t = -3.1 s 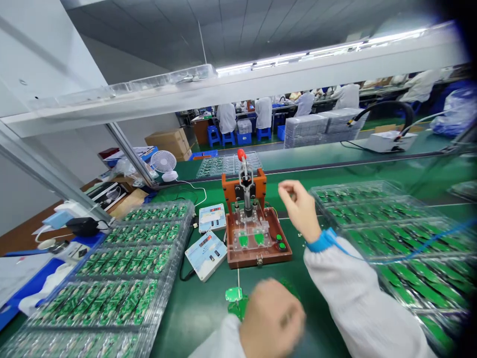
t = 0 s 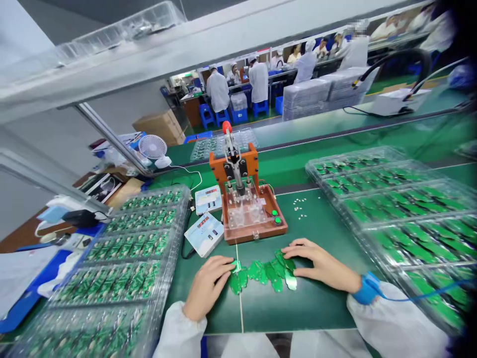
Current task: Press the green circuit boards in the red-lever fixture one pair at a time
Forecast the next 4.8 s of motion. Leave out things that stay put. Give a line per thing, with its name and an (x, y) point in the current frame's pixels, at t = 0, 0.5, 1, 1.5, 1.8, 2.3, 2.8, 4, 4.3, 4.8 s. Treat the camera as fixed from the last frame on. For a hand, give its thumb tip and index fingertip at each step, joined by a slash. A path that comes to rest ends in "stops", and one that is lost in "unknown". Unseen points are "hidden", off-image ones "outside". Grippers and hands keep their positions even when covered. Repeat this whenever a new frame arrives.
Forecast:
red-handled fixture lever: (227, 127) (227, 127) (227, 127) (227, 127) (227, 127) (227, 127) (220, 141) (238, 187) stops
green circuit board: (282, 258) (262, 216) (255, 216) stops
green circuit board: (234, 281) (233, 281) (229, 225) (240, 219) stops
left hand: (229, 272)/(237, 268) (230, 261)/(237, 256) (228, 219)/(227, 218) (238, 214)/(239, 210) (237, 214)/(239, 210) (222, 219)/(227, 222) (251, 242)/(244, 253) (232, 223)/(225, 241) (214, 214)/(210, 207) (216, 238)/(214, 205)
right hand: (292, 273)/(285, 260) (261, 223)/(257, 215) (256, 221)/(251, 216) (256, 221)/(251, 217) (256, 222)/(252, 219) (249, 144)/(247, 133) (219, 126)/(204, 114) (243, 205)/(231, 189) stops

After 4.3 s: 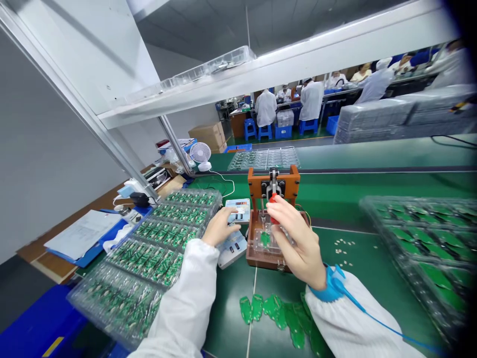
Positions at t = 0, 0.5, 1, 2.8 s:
left hand: (241, 227)/(239, 218) (238, 250)/(242, 216) (232, 252)/(237, 216) outside
right hand: (276, 227)/(268, 209) (276, 228)/(268, 210) (275, 227)/(268, 209) (259, 315)/(269, 339)

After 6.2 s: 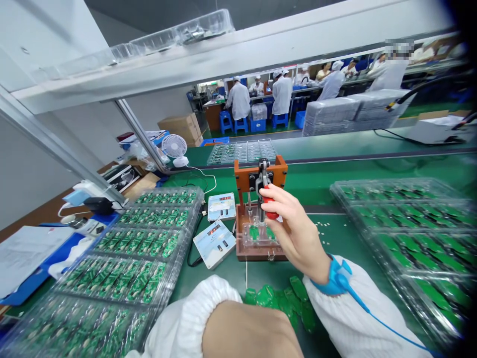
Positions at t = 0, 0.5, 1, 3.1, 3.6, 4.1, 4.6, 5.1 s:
red-handled fixture lever: (269, 206) (275, 181) (259, 137) stops
green circuit board: (271, 233) (271, 233) (271, 233) outside outside hidden hidden hidden
green circuit board: (254, 232) (254, 232) (254, 232) outside outside hidden hidden hidden
right hand: (268, 220)/(259, 206) (272, 187)/(261, 172) (258, 122)/(256, 140) outside outside outside (305, 297)/(293, 282) (303, 299)/(292, 281)

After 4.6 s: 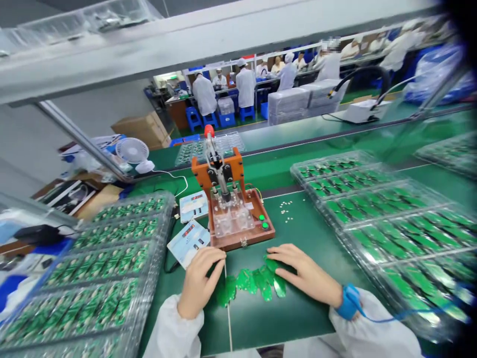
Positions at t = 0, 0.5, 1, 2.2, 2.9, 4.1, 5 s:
red-handled fixture lever: (209, 131) (209, 131) (209, 131) (209, 131) (194, 142) (218, 195) (221, 191)
green circuit board: (272, 266) (271, 264) (243, 224) (240, 223) (240, 223) hidden hidden
green circuit board: (222, 293) (222, 293) (218, 294) (224, 228) stops
left hand: (222, 262)/(226, 262) (220, 301)/(217, 292) (217, 303)/(217, 292) (226, 235)/(227, 228) (254, 266)/(258, 257) (221, 240)/(220, 246) (200, 248)/(199, 212)
right hand: (274, 271)/(264, 261) (272, 273)/(264, 261) (241, 228)/(239, 221) (250, 205)/(245, 204) (191, 121)/(176, 110) (228, 212)/(209, 200) (228, 211)/(209, 206)

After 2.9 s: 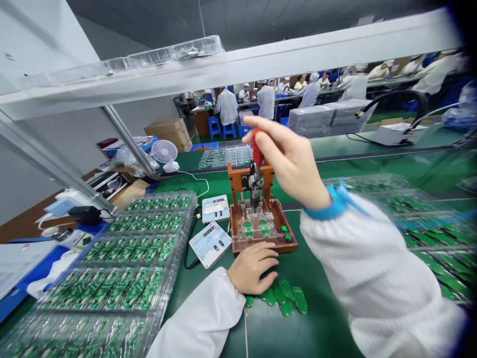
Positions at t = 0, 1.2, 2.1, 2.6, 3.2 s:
red-handled fixture lever: (257, 148) (261, 196) stops
left hand: (276, 275)/(281, 266) (246, 242)/(244, 248) (219, 249)/(220, 214) (214, 251)/(215, 215) (215, 249)/(215, 215)
right hand: (257, 132)/(240, 122) (265, 215)/(256, 200) (265, 213)/(254, 205) stops

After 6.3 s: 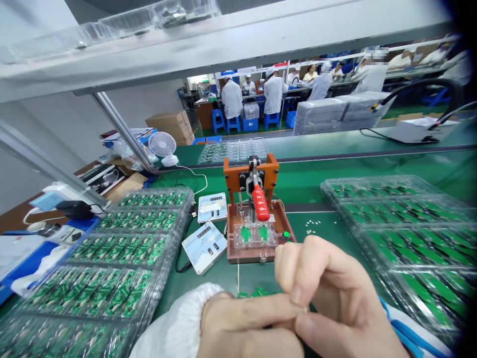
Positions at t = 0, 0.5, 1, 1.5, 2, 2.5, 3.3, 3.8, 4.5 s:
red-handled fixture lever: (260, 203) (260, 203) (260, 203) (260, 203) (259, 207) (261, 207) (252, 133) stops
right hand: (282, 314)/(302, 314) (269, 290)/(269, 262) (255, 299)/(269, 307) (266, 297)/(297, 314) (259, 223)/(251, 195) (257, 220)/(248, 199) (245, 115)/(241, 133) (280, 201)/(277, 199) (269, 233)/(264, 226)

